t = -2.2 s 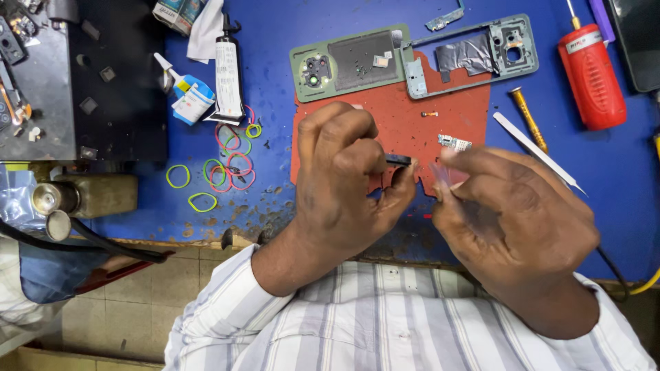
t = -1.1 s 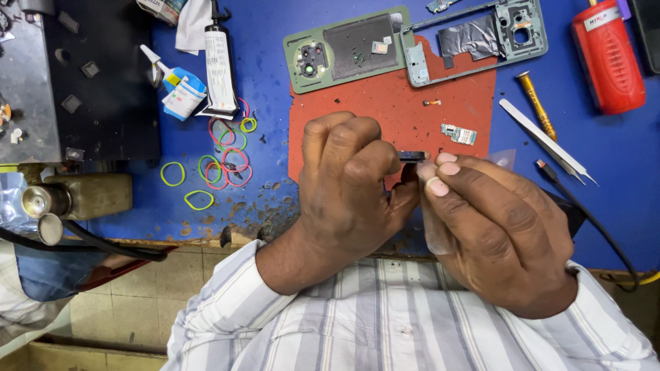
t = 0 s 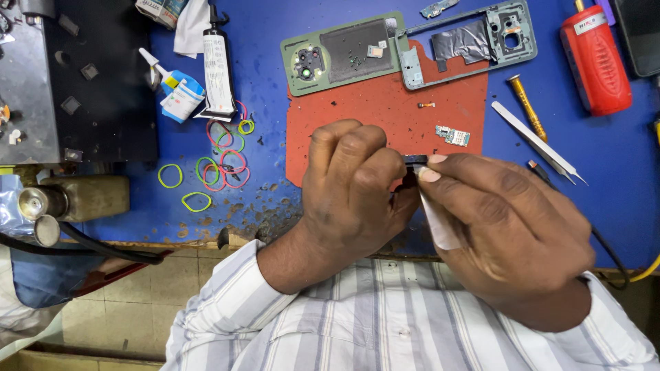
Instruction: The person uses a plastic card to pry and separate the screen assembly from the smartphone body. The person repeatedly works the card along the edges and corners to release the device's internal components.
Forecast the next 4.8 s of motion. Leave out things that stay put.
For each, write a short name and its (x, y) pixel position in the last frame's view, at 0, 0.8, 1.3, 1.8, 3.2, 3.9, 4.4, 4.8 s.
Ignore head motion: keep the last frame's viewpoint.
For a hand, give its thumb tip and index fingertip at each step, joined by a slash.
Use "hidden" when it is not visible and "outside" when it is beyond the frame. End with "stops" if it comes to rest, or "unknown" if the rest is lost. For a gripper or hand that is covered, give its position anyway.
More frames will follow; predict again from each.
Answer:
black smartphone with cracked screen: (411, 161) (409, 156) (406, 145) (411, 149) (390, 119) (407, 111) (416, 106) (402, 102)
clear plastic pry card: (443, 216) (490, 186) (445, 203) (440, 207) (479, 175) (452, 122) (465, 54) (433, 57)
left hand: (401, 165)/(394, 158) (410, 162)/(390, 149) (412, 153)/(389, 139) (406, 154)/(393, 144) (333, 124)/(391, 78) (345, 174)/(441, 97) (374, 86)/(361, 94) (343, 90)/(336, 105)
right hand: (425, 175)/(434, 168) (439, 158)/(457, 155) (428, 163)/(445, 164) (430, 170)/(440, 175) (449, 123)/(470, 115) (385, 139)/(407, 116) (459, 104)/(491, 54) (458, 100)/(476, 57)

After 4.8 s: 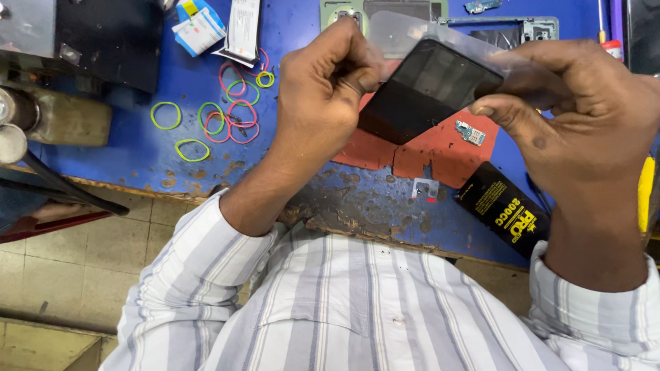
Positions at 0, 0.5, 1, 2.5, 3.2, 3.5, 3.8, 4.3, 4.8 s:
black smartphone with cracked screen: (428, 91) (439, 115) (369, 202) (387, 256) (397, 261) (393, 254) (393, 254) (395, 258) (381, 254)
clear plastic pry card: (469, 52) (504, 41) (442, 214) (442, 243) (458, 212) (446, 238) (464, 238) (449, 224) (457, 301)
left hand: (370, 66)/(362, 79) (409, 76)/(401, 73) (308, 141)/(331, 147) (358, 218)/(370, 224) (370, 224)/(380, 229) (367, 213)/(378, 221) (366, 212)/(378, 220) (368, 216)/(378, 223) (329, 211)/(367, 227)
right hand: (482, 100)/(510, 61) (472, 101)/(487, 66) (428, 213)/(433, 187) (406, 248)/(413, 238) (413, 226)/(427, 209) (423, 245)/(428, 236) (430, 259)/(429, 234) (411, 240)/(413, 220) (427, 290)/(439, 276)

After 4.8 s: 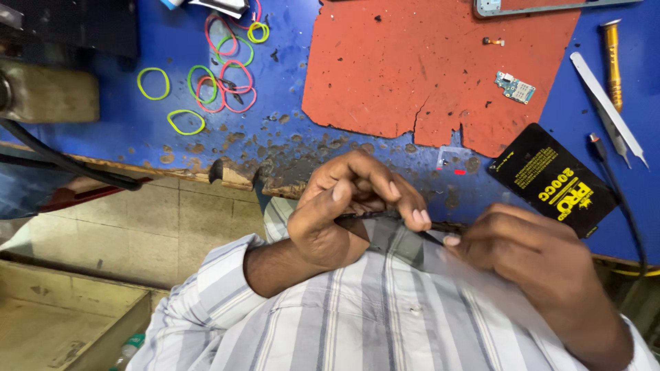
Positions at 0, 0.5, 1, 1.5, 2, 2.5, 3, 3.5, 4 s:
black smartphone with cracked screen: (397, 235) (388, 238) (392, 216) (387, 191) (424, 219) (405, 232) (402, 233) (406, 217) (398, 227)
clear plastic pry card: (485, 283) (458, 304) (480, 244) (485, 202) (519, 210) (485, 198) (475, 219) (518, 198) (499, 215)
left hand: (338, 187)/(382, 203) (305, 184)/(367, 211) (284, 141)/(354, 173) (255, 121)/(329, 141) (307, 113)/(424, 121) (393, 195)/(434, 244) (373, 211)/(438, 212) (354, 181)/(437, 165) (359, 175)/(448, 175)
right hand: (451, 269)/(466, 255) (456, 283)/(449, 262) (471, 246)/(452, 192) (443, 252)/(436, 177) (487, 248)/(463, 191) (490, 253)/(462, 179) (467, 265)/(446, 183) (496, 253)/(482, 203) (449, 224)/(454, 228)

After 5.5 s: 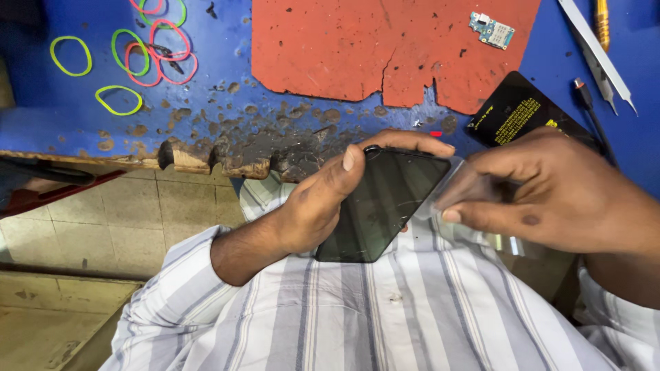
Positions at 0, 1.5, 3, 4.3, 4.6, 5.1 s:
clear plastic pry card: (469, 201) (460, 183) (448, 203) (445, 215) (445, 209) (441, 222)
left hand: (353, 144)/(435, 156) (341, 145)/(433, 154) (337, 155)/(426, 169) (343, 158)/(427, 172) (335, 157)/(423, 169) (342, 162)/(423, 175)
right hand: (454, 218)/(449, 213) (426, 213)/(436, 219) (431, 230)/(429, 227) (429, 242)/(427, 235) (426, 232)/(425, 228) (427, 247)/(425, 241)

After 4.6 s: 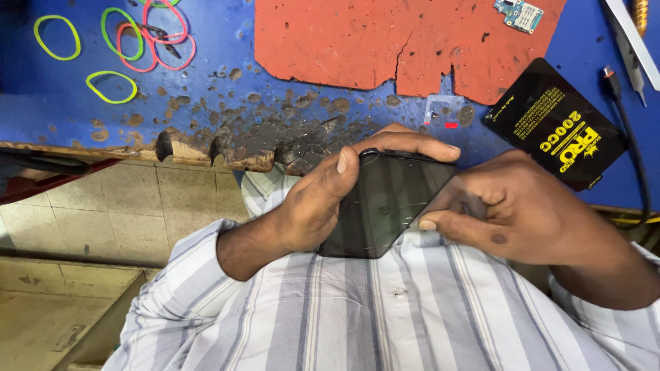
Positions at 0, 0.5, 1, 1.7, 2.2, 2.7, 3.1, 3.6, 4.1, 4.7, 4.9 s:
black smartphone with cracked screen: (384, 203) (385, 206) (382, 204) (381, 205) (381, 205) (380, 206) (377, 207) (378, 208) (368, 202) (373, 205) (373, 204)
clear plastic pry card: (454, 202) (450, 215) (449, 210) (444, 210) (445, 217) (446, 219) (443, 211) (437, 220) (429, 229) (527, 174) (508, 173)
left hand: (345, 151)/(436, 163) (352, 155)/(435, 168) (341, 156)/(435, 162) (348, 153)/(430, 164) (344, 155)/(424, 164) (333, 162)/(428, 161) (333, 164)/(427, 163) (338, 165)/(425, 165) (312, 155)/(417, 155) (315, 165)/(402, 144) (317, 167)/(400, 149)
right hand: (433, 225)/(433, 221) (434, 241)/(432, 234) (432, 231)/(432, 226) (423, 240)/(428, 233) (429, 245)/(432, 237) (433, 240)/(433, 231) (417, 239)/(422, 233) (420, 249)/(416, 239) (428, 256)/(419, 245) (494, 163)/(520, 146) (492, 162)/(500, 146)

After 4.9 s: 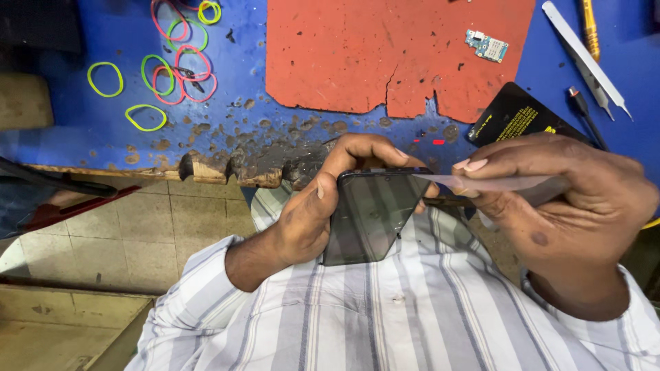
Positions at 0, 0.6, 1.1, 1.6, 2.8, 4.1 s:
black smartphone with cracked screen: (371, 214) (378, 217) (491, 49) (443, 27) (418, 86) (417, 123)
clear plastic pry card: (495, 184) (513, 184) (628, 28) (585, 9) (516, 153) (451, 177)
left hand: (319, 180)/(395, 166) (333, 188)/(402, 170) (398, 43)/outside (446, 58)/outside (434, 110)/(400, 55) (405, 136)/(404, 107)
right hand: (480, 175)/(486, 160) (479, 180)/(484, 163) (562, 77)/(576, 66) (505, 33)/(535, 16) (479, 131)/(519, 118) (442, 158)/(471, 141)

